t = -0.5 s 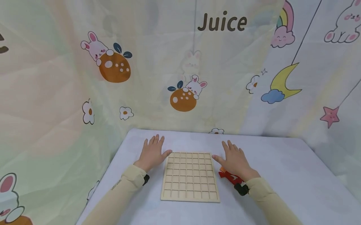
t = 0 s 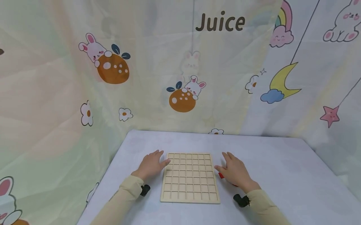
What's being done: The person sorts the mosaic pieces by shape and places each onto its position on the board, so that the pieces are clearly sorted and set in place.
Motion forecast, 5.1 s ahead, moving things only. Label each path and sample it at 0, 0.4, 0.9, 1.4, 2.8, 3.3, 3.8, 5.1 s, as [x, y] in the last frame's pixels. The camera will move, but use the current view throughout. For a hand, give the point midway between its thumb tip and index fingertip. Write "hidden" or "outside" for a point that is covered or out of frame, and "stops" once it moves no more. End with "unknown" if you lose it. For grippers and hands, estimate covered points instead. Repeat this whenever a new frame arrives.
orange square tile: [222, 169] [222, 169] [222, 169] [223, 169] [223, 168] [217, 165] [213, 164] [209, 167]
left hand: [166, 157] [167, 163] [170, 167] [169, 171] stops
right hand: [221, 161] [224, 168] [225, 175] [226, 170] [224, 169] [218, 167] [213, 166] [210, 169]

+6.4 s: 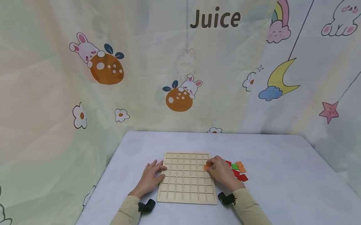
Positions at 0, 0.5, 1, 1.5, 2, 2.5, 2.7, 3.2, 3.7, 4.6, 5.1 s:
red square tile: [228, 163] [228, 163] [228, 163] [228, 163] [228, 163] [227, 163] [228, 163] [228, 162] [227, 161] [221, 160] [213, 162]
right hand: [208, 168] [216, 163] [225, 161] [231, 163] [232, 164] [231, 165] [232, 165] [231, 165] [230, 164] [223, 162] [215, 163]

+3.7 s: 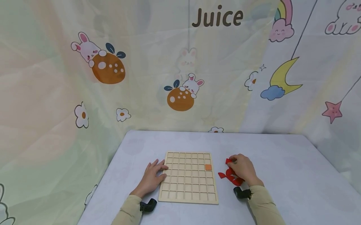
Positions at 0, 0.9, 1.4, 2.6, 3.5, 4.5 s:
red square tile: [228, 161] [223, 160] [215, 161] [203, 164] [203, 166] [201, 167]
right hand: [232, 164] [225, 162] [216, 163] [204, 166] [204, 168] [203, 169]

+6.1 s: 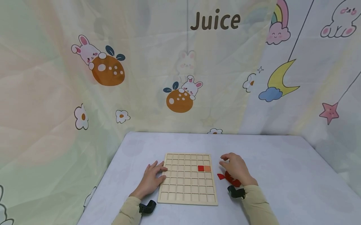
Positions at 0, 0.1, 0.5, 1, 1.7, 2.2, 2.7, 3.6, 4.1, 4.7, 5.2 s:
orange square tile: [240, 165] [240, 165] [240, 165] [240, 165] [240, 165] [240, 165] [239, 164] [239, 163] [239, 163] [235, 161] [225, 160]
right hand: [223, 162] [226, 161] [232, 160] [238, 161] [243, 163] [244, 165] [243, 166] [243, 165] [243, 165] [238, 163] [228, 162]

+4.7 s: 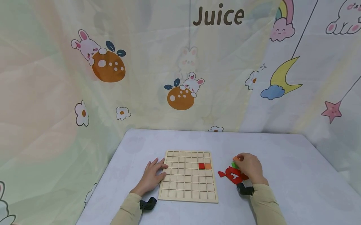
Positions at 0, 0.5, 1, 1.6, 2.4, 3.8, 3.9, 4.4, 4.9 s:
orange square tile: [236, 159] [226, 158] [216, 159] [210, 161] [203, 162] [195, 166] stops
right hand: [239, 161] [229, 160] [218, 160] [211, 163] [204, 163] [196, 167] stops

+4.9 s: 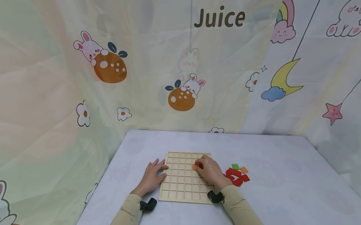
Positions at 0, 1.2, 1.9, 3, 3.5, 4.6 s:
right hand: [196, 167] [221, 157] [235, 159] [241, 166] [239, 167] [237, 167]

